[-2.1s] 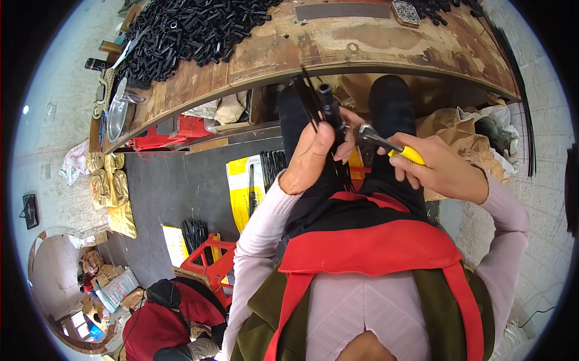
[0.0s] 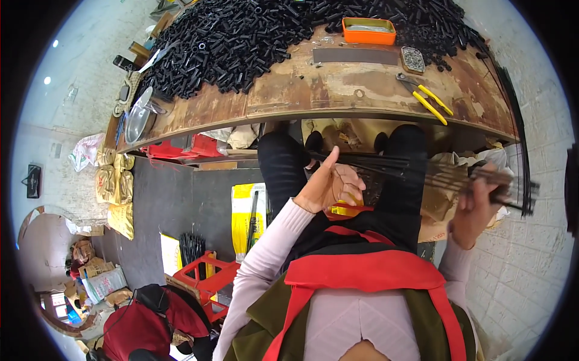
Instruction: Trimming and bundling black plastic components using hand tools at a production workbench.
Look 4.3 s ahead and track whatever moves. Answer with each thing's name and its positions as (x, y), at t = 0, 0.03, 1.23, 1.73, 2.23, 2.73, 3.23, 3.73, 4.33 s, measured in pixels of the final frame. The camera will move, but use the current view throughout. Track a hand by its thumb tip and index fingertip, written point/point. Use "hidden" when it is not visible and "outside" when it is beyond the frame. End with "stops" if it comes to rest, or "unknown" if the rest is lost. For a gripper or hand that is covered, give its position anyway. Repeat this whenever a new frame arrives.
black umbrella rib assembly with plastic runner: (425, 171) (428, 173) (359, 183) (358, 189) (362, 187) (362, 178) (358, 191) (365, 174) (364, 179)
left hand: (334, 150)/(358, 175) (335, 151)/(356, 180) (355, 178)/(363, 169) (360, 183)/(352, 179) (363, 184)/(359, 174) (354, 172)/(355, 164) (357, 186)/(349, 187) (371, 166)/(378, 147) (371, 168)/(376, 157)
right hand: (474, 179)/(486, 176) (482, 172)/(492, 174) (366, 185)/(367, 175) (363, 183)/(372, 178) (371, 185)/(383, 176) (421, 101)/(418, 101) (430, 67)/(436, 64) (392, 142)/(381, 131) (388, 150)/(384, 145)

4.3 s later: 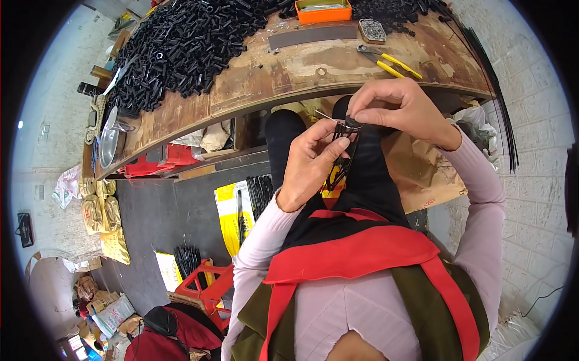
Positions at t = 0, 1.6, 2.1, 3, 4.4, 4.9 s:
yellow-handled end-cutting pliers: (389, 62) (389, 62) (389, 62) (389, 62) (355, 147) (358, 146)
black umbrella rib assembly with plastic runner: (341, 153) (344, 131) (307, 145) (270, 134) (302, 163) (306, 163)
small black plastic notched cap: (352, 120) (345, 110) (277, 95) (258, 106) (295, 145) (297, 146)
left hand: (347, 141)/(350, 129) (351, 129)/(338, 114) (294, 114)/(276, 90) (275, 110)/(270, 87) (315, 153)/(319, 125) (319, 161)/(325, 131)
right hand: (361, 119)/(355, 115) (353, 120)/(354, 105) (305, 146)/(305, 144) (331, 120)/(339, 117) (361, 139)/(336, 116) (374, 167)/(362, 130)

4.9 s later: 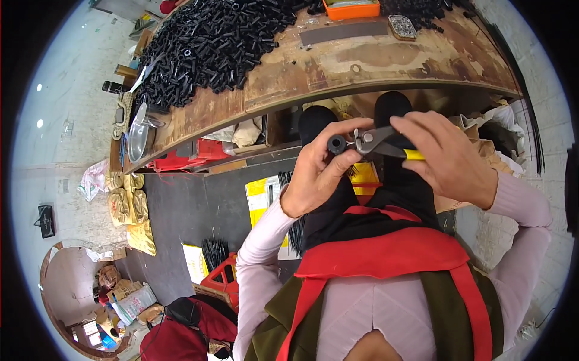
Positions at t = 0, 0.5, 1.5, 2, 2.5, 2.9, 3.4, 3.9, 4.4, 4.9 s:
yellow-handled end-cutting pliers: (396, 144) (395, 140) (395, 151) (403, 152) (407, 40) (396, 19) (418, 22) (415, 90) (430, 132) (431, 141)
black umbrella rib assembly with plastic runner: (346, 161) (346, 155) (351, 159) (358, 157) (344, 156) (351, 158) (353, 158) (356, 156) (364, 161) (371, 151)
small black plastic notched cap: (337, 143) (337, 134) (343, 138) (353, 140) (324, 125) (340, 126) (353, 134) (355, 121) (368, 130) (374, 130)
left hand: (359, 158)/(364, 129) (356, 141)/(362, 122) (360, 147)/(365, 128) (368, 151)/(362, 143) (337, 124)/(340, 115) (355, 128)/(355, 121) (352, 138)/(362, 111) (354, 123)/(368, 103) (362, 129)/(386, 116) (372, 131)/(390, 115)
right hand: (411, 166)/(401, 129) (412, 148)/(405, 113) (401, 169)/(396, 150) (405, 166)/(414, 172) (415, 50)/(411, 43) (402, 30)/(402, 26) (403, 26)/(403, 29) (388, 112)/(391, 109) (389, 140)/(397, 123) (391, 143)/(399, 127)

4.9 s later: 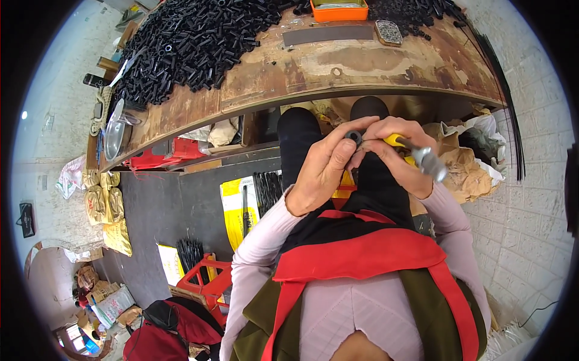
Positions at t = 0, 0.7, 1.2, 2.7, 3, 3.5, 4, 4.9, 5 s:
yellow-handled end-cutting pliers: (413, 152) (389, 151) (387, 160) (428, 66) (446, 80) stops
black umbrella rib assembly with plastic runner: (348, 158) (338, 155) (336, 164) (148, 143) (263, 209) stops
small black plastic notched cap: (353, 137) (342, 124) (339, 130) (78, 64) hidden hidden hidden hidden hidden
left hand: (351, 139)/(371, 122) (340, 126)/(356, 135) (331, 130)/(348, 141) (74, 81)/(100, 63) (250, 150)/(259, 151) (233, 181)/(227, 173) (317, 135)/(324, 123) (342, 161)/(350, 154) (346, 159)/(354, 153)
right hand: (370, 151)/(380, 135) (387, 165)/(389, 160) (386, 166)/(373, 152) (431, 73)/(439, 70) (500, 94)/(500, 95) (508, 97)/(514, 97) (515, 105)/(520, 106) (511, 52)/(516, 58) (510, 37)/(510, 45)

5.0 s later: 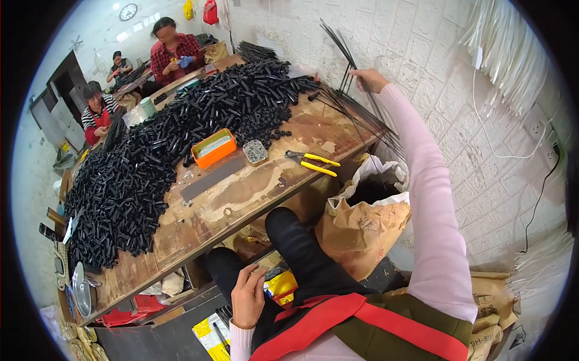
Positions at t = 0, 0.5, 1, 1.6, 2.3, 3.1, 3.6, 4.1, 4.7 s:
bunch of thin black umbrella ribs: (364, 83) (270, 111) (179, 191) (210, 196) (220, 164) (158, 204) (181, 186) (149, 229) (202, 222)
left hand: (261, 278)/(265, 270) (244, 203)/(237, 180) (202, 211)/(215, 210) (216, 212)/(229, 208) (232, 199)/(241, 197) (171, 233)/(182, 233) (105, 243)/(111, 241) (154, 246)/(167, 236) (192, 225)/(219, 219)
right hand: (350, 73)/(354, 80) (261, 75)/(252, 94) (204, 133)/(205, 179) (283, 162)/(283, 167) (333, 92)/(338, 94) (158, 214)/(168, 216) (165, 172)/(170, 177) (144, 170)/(164, 182) (157, 160)/(148, 162)

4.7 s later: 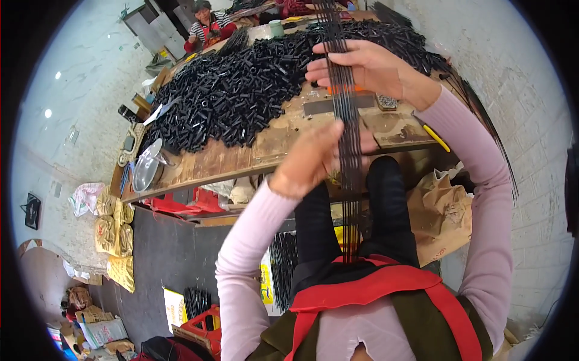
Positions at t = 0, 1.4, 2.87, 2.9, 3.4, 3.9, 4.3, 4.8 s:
bunch of thin black umbrella ribs: (346, 122) (345, 137) (332, 117) (332, 117) (333, 104) (331, 118) stops
short thin metal wire: hidden hidden hidden hidden hidden (335, 86) (334, 99) (336, 98)
left hand: (337, 121)/(360, 128) (342, 129)/(362, 134) (330, 128)/(333, 118) (330, 128)/(332, 117) (342, 137)/(344, 119) (333, 115)/(335, 105) (331, 108)/(333, 100) (330, 108)/(332, 101)
right hand: (330, 52)/(312, 53) (337, 83)/(316, 85) (337, 160)/(329, 152) (339, 158)/(331, 149) (348, 80)/(347, 78) (353, 89)/(342, 83) (367, 114)/(340, 97) (367, 106)/(346, 94)

